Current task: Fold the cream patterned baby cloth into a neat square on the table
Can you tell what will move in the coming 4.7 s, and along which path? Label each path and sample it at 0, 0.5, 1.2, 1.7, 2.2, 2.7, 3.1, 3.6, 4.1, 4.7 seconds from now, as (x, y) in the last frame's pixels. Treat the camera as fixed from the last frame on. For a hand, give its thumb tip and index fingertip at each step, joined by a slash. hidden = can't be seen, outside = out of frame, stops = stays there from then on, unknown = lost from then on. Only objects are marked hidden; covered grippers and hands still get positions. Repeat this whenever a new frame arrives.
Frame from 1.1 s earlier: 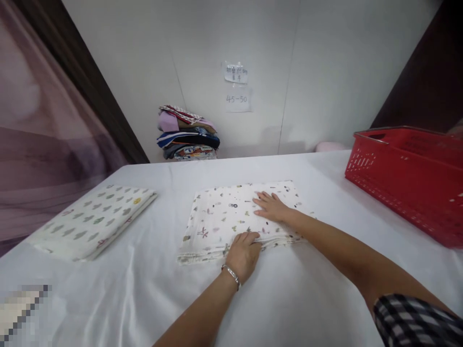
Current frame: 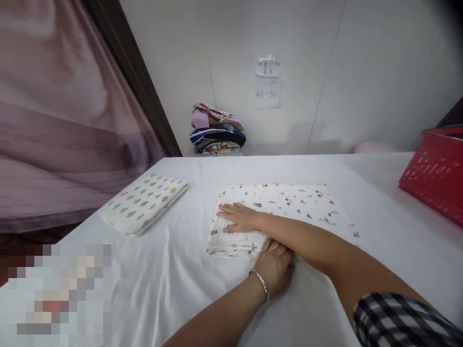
left hand: (293, 268)/(299, 255) (290, 263)/(297, 252) (252, 253)/(256, 247) (268, 251)/(270, 244) (267, 246)/(271, 243) (271, 246)/(272, 247) (273, 249)/(276, 249) (276, 251)/(279, 247) (275, 250)/(279, 252) (275, 248)/(276, 250)
right hand: (225, 231)/(218, 213) (329, 212)/(327, 201) (339, 254)/(328, 241) (296, 252)/(290, 253) (298, 250)/(290, 249) (296, 253)/(289, 248) (296, 249)/(289, 249) (297, 249)/(289, 248) (296, 250)/(289, 249) (284, 251)/(280, 249)

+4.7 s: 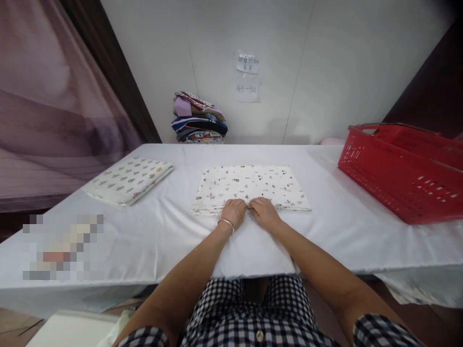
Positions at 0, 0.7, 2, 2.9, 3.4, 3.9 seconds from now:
left hand: (245, 207)/(246, 209) (213, 209)/(215, 208) (218, 205)/(220, 209) (226, 208)/(229, 209) (225, 207)/(227, 209) (222, 209)/(225, 209)
right hand: (251, 209)/(249, 208) (251, 209)/(248, 209) (249, 209)/(245, 208) (237, 205)/(232, 206) stops

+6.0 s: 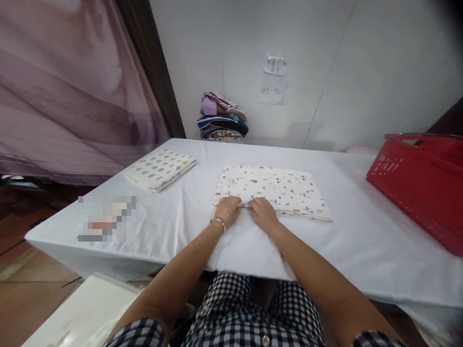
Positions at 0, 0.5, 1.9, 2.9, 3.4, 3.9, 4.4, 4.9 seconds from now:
cream baby cloth with small scattered prints: (270, 190) (270, 191) (268, 188) (269, 191) (279, 196) (283, 196) stops
left hand: (239, 206)/(242, 203) (240, 206)/(242, 208) (239, 207)/(242, 206) (233, 208)/(235, 206) (238, 221)/(239, 219) (233, 222)/(233, 223) (233, 222)/(233, 220) (235, 219)/(233, 223)
right hand: (250, 207)/(247, 206) (250, 209)/(247, 208) (241, 178)/(240, 173) (320, 207)/(323, 203) (327, 206)/(327, 200) (238, 225)/(238, 224) (244, 219)/(242, 222) (245, 215)/(246, 220)

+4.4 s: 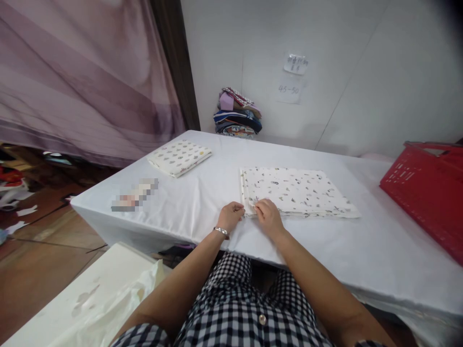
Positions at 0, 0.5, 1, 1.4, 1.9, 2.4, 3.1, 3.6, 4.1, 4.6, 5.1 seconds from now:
cream baby cloth with small scattered prints: (293, 192) (293, 192) (294, 192) (293, 192) (291, 192) (292, 192) (301, 202) (300, 203) (299, 200) (297, 201) (295, 203)
left hand: (244, 210)/(243, 209) (245, 207)/(243, 210) (251, 210)/(246, 214) (246, 209)/(243, 213) (244, 209)/(244, 208) (242, 200)/(240, 198) (246, 205)/(246, 199) (246, 198)/(253, 194) (246, 194)/(252, 194) (241, 194)/(246, 194) (238, 203)/(243, 203)
right hand: (255, 208)/(252, 211) (256, 205)/(256, 210) (257, 204)/(254, 207) (253, 208)/(252, 212) (247, 218)/(248, 213) (247, 218)/(246, 211) (326, 243)/(315, 240) (319, 256)/(307, 243) (315, 254)/(306, 241) stops

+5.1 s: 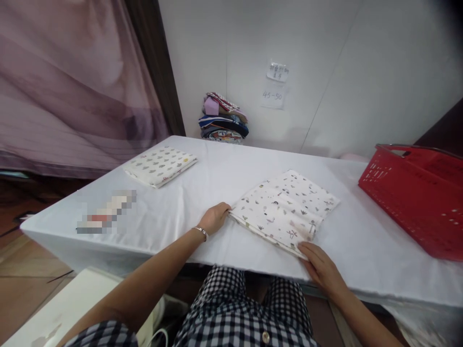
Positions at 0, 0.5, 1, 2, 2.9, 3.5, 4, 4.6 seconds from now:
cream baby cloth with small scattered prints: (284, 208) (285, 209) (283, 208) (320, 90) (270, 179) stops
left hand: (227, 212)/(232, 212) (233, 215)/(235, 212) (232, 207)/(233, 207) (289, 42)/(286, 41) (235, 200)/(238, 198) (237, 201)/(237, 197) (244, 199)/(245, 201) (245, 204)/(247, 202)
right hand: (306, 261)/(298, 248) (305, 261)/(297, 248) (309, 260)/(295, 248) (380, 67)/(390, 48) (301, 213)/(292, 207) (297, 212)/(291, 204) (273, 203)/(269, 205) (273, 208)/(270, 208)

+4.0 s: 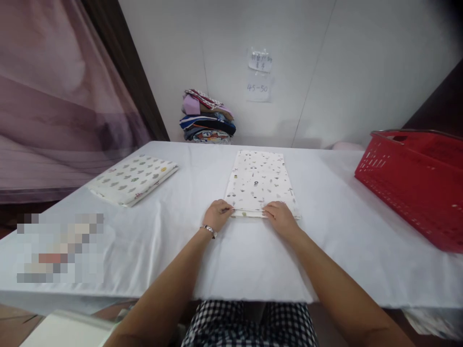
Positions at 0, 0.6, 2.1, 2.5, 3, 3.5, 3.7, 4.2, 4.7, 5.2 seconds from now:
right hand: (266, 212)/(262, 213) (266, 217)/(263, 217) (281, 219)/(270, 214) (288, 219)/(279, 213) (291, 218)/(284, 212) (293, 209)/(289, 213) (292, 212)/(287, 214) (294, 209)/(290, 211) (295, 218)/(289, 217) (298, 210)/(293, 214)

